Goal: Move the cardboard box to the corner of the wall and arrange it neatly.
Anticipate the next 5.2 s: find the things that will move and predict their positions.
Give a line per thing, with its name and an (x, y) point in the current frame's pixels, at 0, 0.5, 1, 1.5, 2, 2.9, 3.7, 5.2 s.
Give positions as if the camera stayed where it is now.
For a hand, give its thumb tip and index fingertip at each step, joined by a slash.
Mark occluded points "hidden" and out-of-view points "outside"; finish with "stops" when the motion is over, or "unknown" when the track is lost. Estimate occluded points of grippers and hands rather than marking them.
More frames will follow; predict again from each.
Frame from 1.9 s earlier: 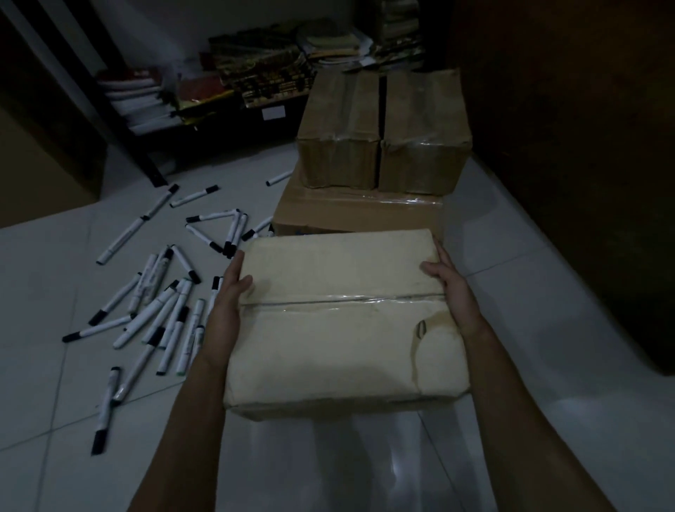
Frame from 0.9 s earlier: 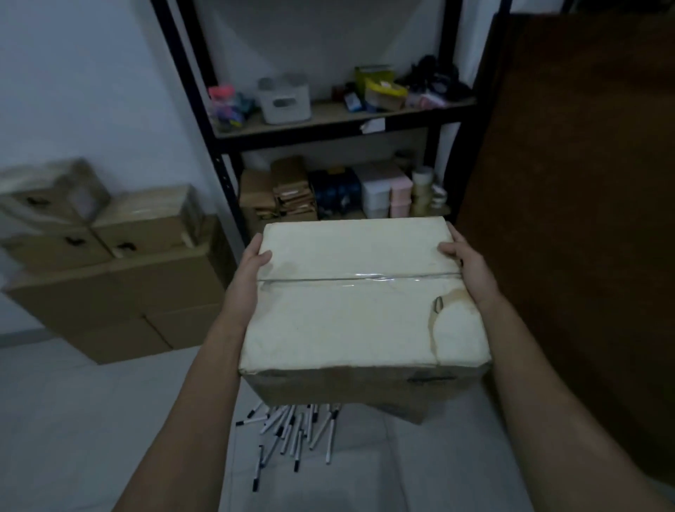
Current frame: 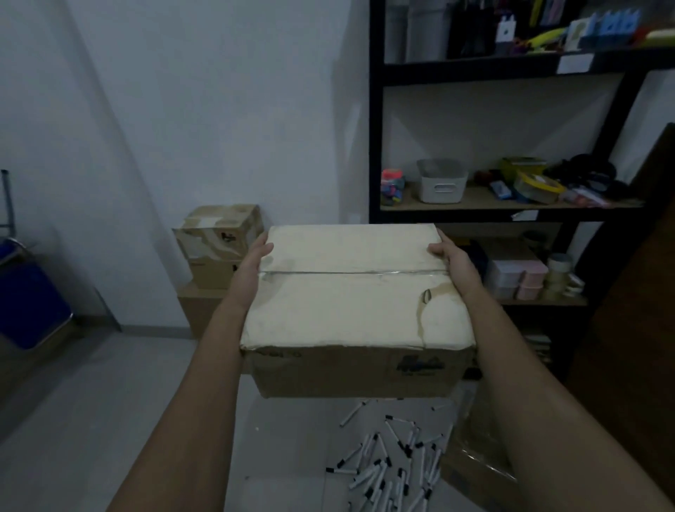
white-topped cardboard box: (356, 296) (298, 260) (291, 232) (293, 219) (296, 233) (286, 222) stops
left hand: (271, 245)/(271, 234) (224, 216)/(224, 209) (238, 196)/(237, 191) (252, 188)/(251, 186) (261, 206)/(259, 203) (281, 212)/(284, 212) (327, 256)/(330, 249) (499, 377)/(484, 360)
right hand: (428, 250)/(427, 228) (345, 218)/(345, 202) (323, 197)/(325, 189) (317, 191)/(316, 185) (318, 209)/(318, 205) (315, 210)/(322, 208) (368, 277)/(378, 269) (556, 392)/(560, 372)

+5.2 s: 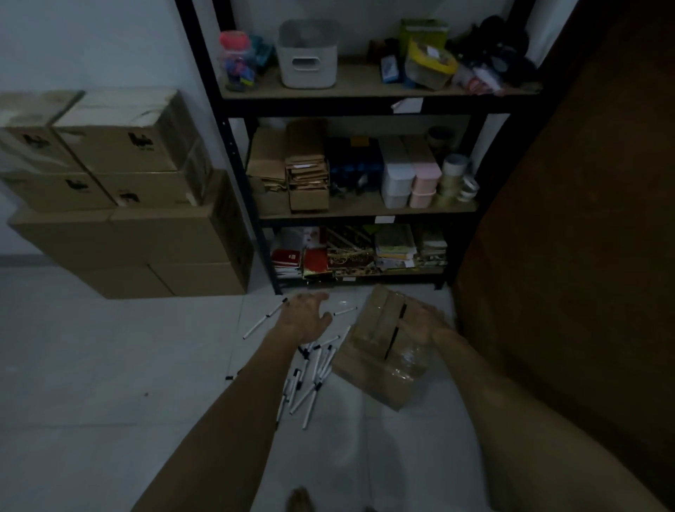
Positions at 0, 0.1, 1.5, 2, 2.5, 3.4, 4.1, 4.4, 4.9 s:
brown YUMI cardboard box: (373, 372) (373, 372) (370, 372) (377, 364) (378, 366) (374, 377) (373, 387) (375, 382) (382, 345)
left hand: (330, 312)/(325, 293) (336, 319)/(332, 300) (363, 366)/(361, 353) (371, 359)/(369, 341) (364, 362)/(357, 344) (350, 361)/(347, 349) (347, 369)/(353, 363) (348, 361)/(353, 355) unknown
right hand: (391, 321)/(407, 297) (399, 332)/(409, 311) (387, 372)/(389, 359) (398, 367)/(402, 352) (399, 371)/(405, 357) (408, 375)/(421, 364) (416, 382)/(409, 379) (422, 377)/(415, 372) unknown

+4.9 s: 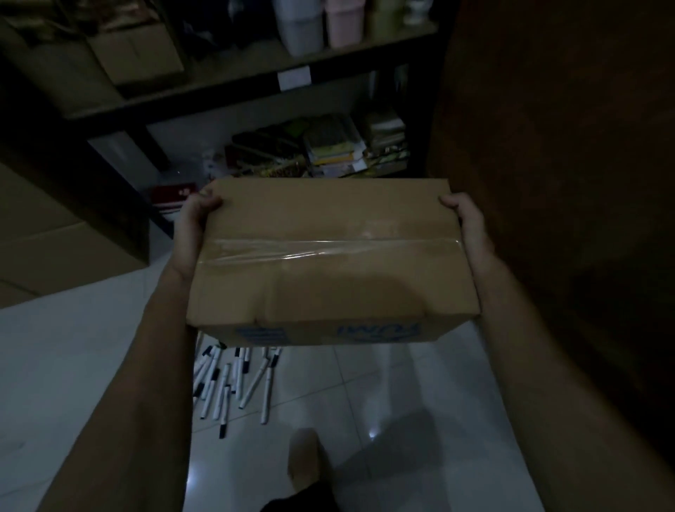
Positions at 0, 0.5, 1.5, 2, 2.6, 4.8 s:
brown YUMI cardboard box: (341, 282) (307, 90) hidden hidden outside outside

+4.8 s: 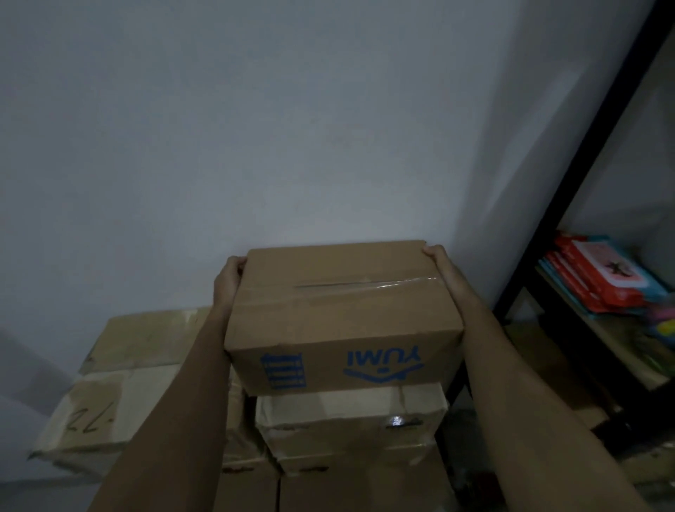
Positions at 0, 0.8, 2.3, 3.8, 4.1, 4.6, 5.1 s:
brown YUMI cardboard box: (343, 308) (335, 285) (335, 285) hidden hidden hidden hidden
left hand: (247, 260)/(258, 269) (337, 323)/(340, 315) outside outside outside outside outside
right hand: (424, 250)/(415, 267) (485, 311)/(482, 309) outside outside outside outside outside

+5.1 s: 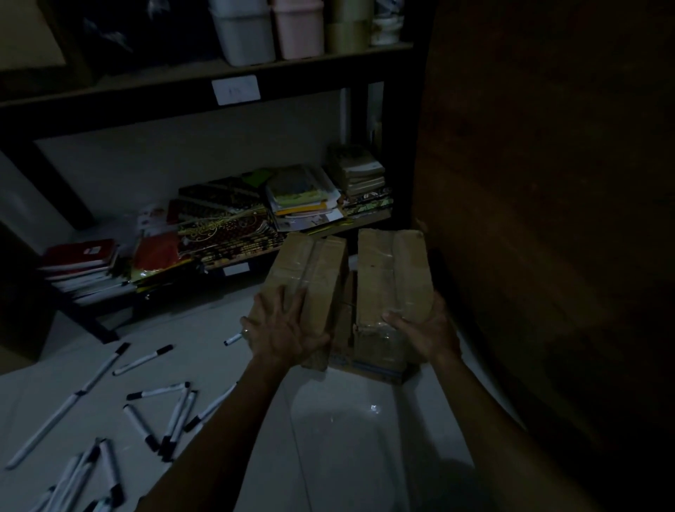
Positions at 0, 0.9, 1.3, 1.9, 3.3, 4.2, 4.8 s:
small narrow taped cardboard box: (302, 296) (297, 300) (281, 349) (273, 416) (287, 458) stops
small narrow taped cardboard box: (394, 290) (395, 295) (395, 295) (395, 295) (395, 295) (389, 288) (399, 303)
left hand: (331, 333)/(302, 285) (279, 301)/(260, 285) (265, 365)/(241, 344) (256, 452)/(222, 421) (315, 418)/(291, 383) (366, 286)/(364, 284) (383, 322)/(383, 318)
right hand: (382, 314)/(428, 289) (299, 309)/(330, 275) (289, 369)/(320, 323) (287, 455)/(313, 390) (375, 407)/(409, 371) (418, 295)/(422, 284) (434, 329)/(430, 313)

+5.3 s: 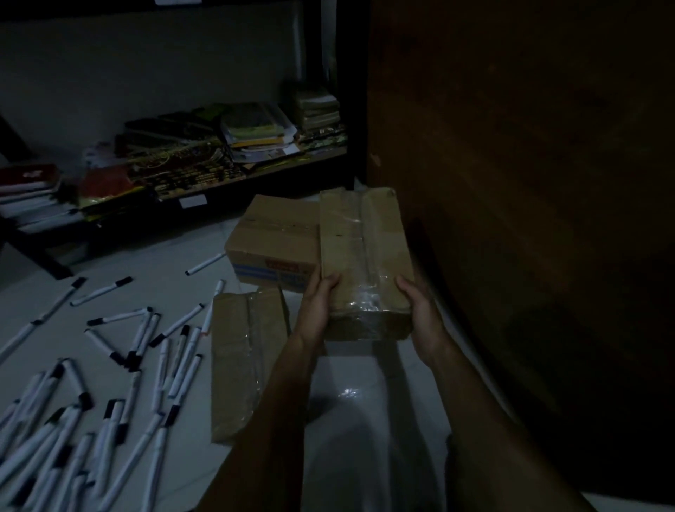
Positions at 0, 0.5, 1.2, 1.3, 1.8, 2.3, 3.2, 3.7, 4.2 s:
small narrow taped cardboard box: (364, 262) (366, 335) (346, 366) (346, 367) (363, 383) (363, 383) (363, 383) hidden hidden
blue-striped cardboard box: (285, 241) (285, 241) (285, 241) (285, 241) (285, 241) (285, 241) (303, 241) (302, 244) (305, 236)
left hand: (339, 272)/(337, 257) (362, 369)/(348, 345) (340, 413)/(324, 388) (340, 413)/(322, 390) (295, 320)/(286, 304) (276, 267)/(263, 256) (286, 233)/(252, 248) unknown
right hand: (395, 275)/(396, 257) (424, 365)/(424, 333) (397, 409)/(399, 380) (396, 408)/(397, 382) (384, 305)/(394, 290) (345, 233)/(358, 226) (300, 203)/(306, 191) (293, 208)/(308, 210) (297, 203)/(311, 206)

